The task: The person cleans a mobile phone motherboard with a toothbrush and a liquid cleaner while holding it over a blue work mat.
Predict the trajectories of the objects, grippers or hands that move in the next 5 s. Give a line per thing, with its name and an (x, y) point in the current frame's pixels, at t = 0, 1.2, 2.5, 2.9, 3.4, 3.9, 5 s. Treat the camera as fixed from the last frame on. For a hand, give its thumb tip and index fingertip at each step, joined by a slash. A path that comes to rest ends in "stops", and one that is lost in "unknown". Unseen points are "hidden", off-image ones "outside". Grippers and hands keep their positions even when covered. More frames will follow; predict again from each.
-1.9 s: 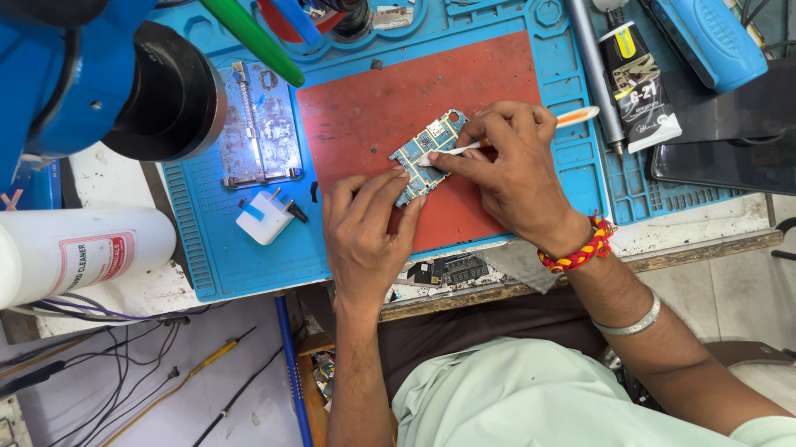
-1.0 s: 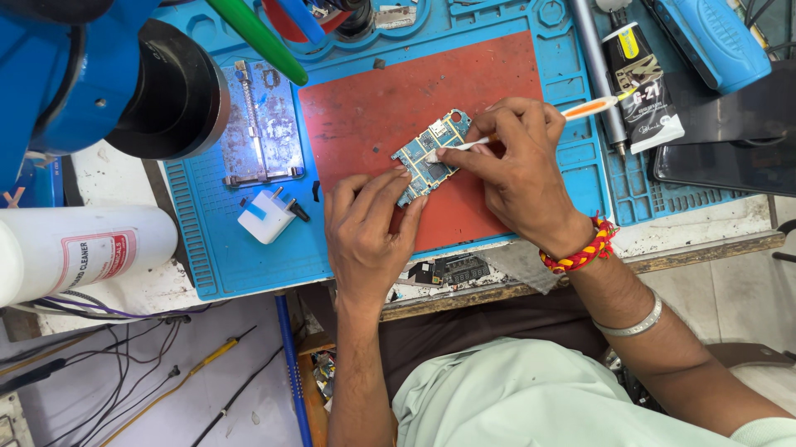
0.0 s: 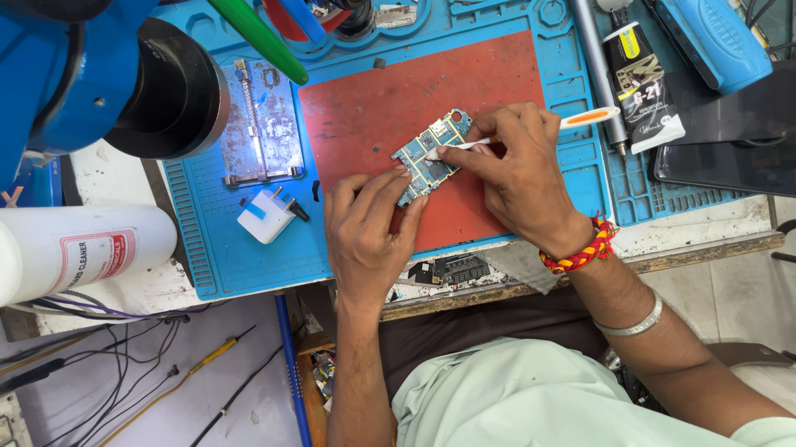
white and orange toothbrush: (522, 134) (513, 145) (517, 165) (518, 165) (511, 164) stops
right hand: (470, 152)/(439, 151) (471, 165)/(439, 156) (476, 172)/(439, 157) (475, 171)/(438, 155) (469, 171)/(434, 156) (472, 175)/(438, 159) (463, 173)/(432, 161)

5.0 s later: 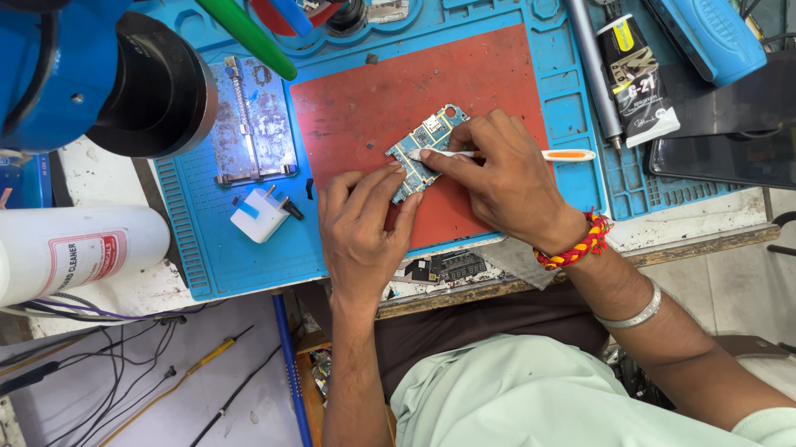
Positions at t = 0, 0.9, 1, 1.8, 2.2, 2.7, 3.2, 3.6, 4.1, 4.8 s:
white and orange toothbrush: (502, 155) (512, 158) (516, 159) (512, 162) (511, 162) (504, 159) (507, 159) (503, 142) (502, 132) (502, 130)
right hand: (456, 167)/(423, 155) (465, 170)/(433, 154) (467, 170)/(435, 154) (468, 173)/(432, 157) (466, 172)/(430, 158) (461, 172)/(426, 159) (460, 174)/(422, 165) (458, 169)/(422, 172) stops

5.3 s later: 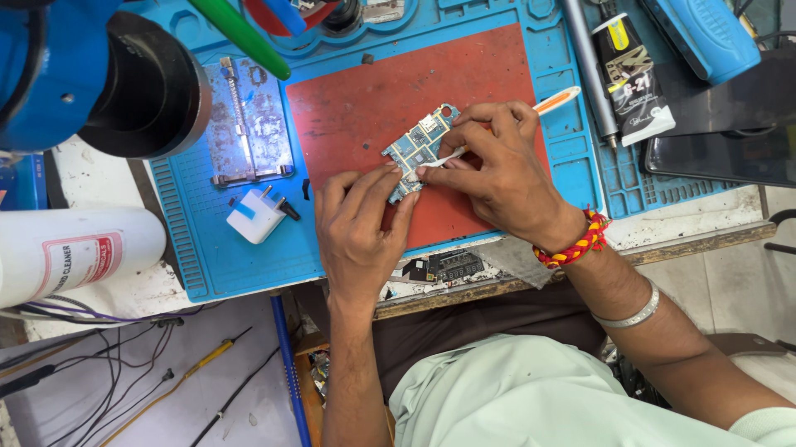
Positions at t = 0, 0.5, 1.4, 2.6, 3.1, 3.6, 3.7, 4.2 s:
right hand: (448, 170)/(423, 175) (453, 167)/(423, 169) (448, 170)/(422, 174) (455, 167)/(424, 170) (450, 171)/(423, 174) (453, 167)/(423, 167) (450, 171)/(422, 170) (455, 157)/(429, 158)

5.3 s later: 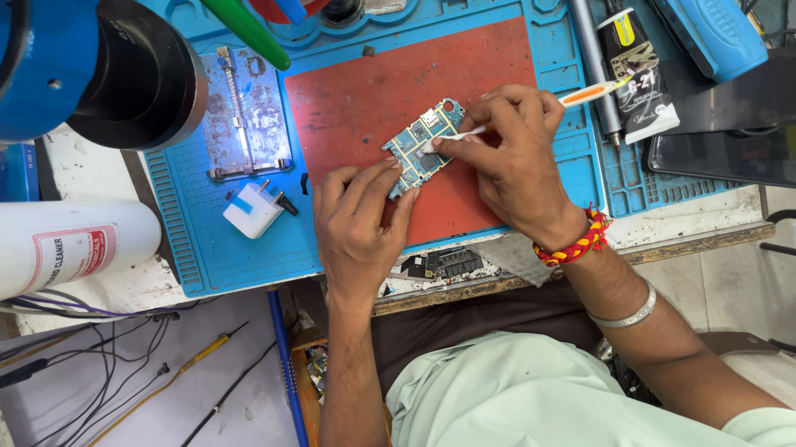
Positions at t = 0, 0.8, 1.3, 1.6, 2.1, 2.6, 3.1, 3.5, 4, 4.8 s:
right hand: (466, 145)/(435, 145) (469, 146)/(438, 145) (457, 151)/(431, 153) (462, 147)/(432, 150) (469, 146)/(437, 148) (472, 146)/(439, 147) (470, 145)/(437, 146) (472, 147)/(439, 148) (478, 142)/(444, 142) (494, 128)/(459, 116)

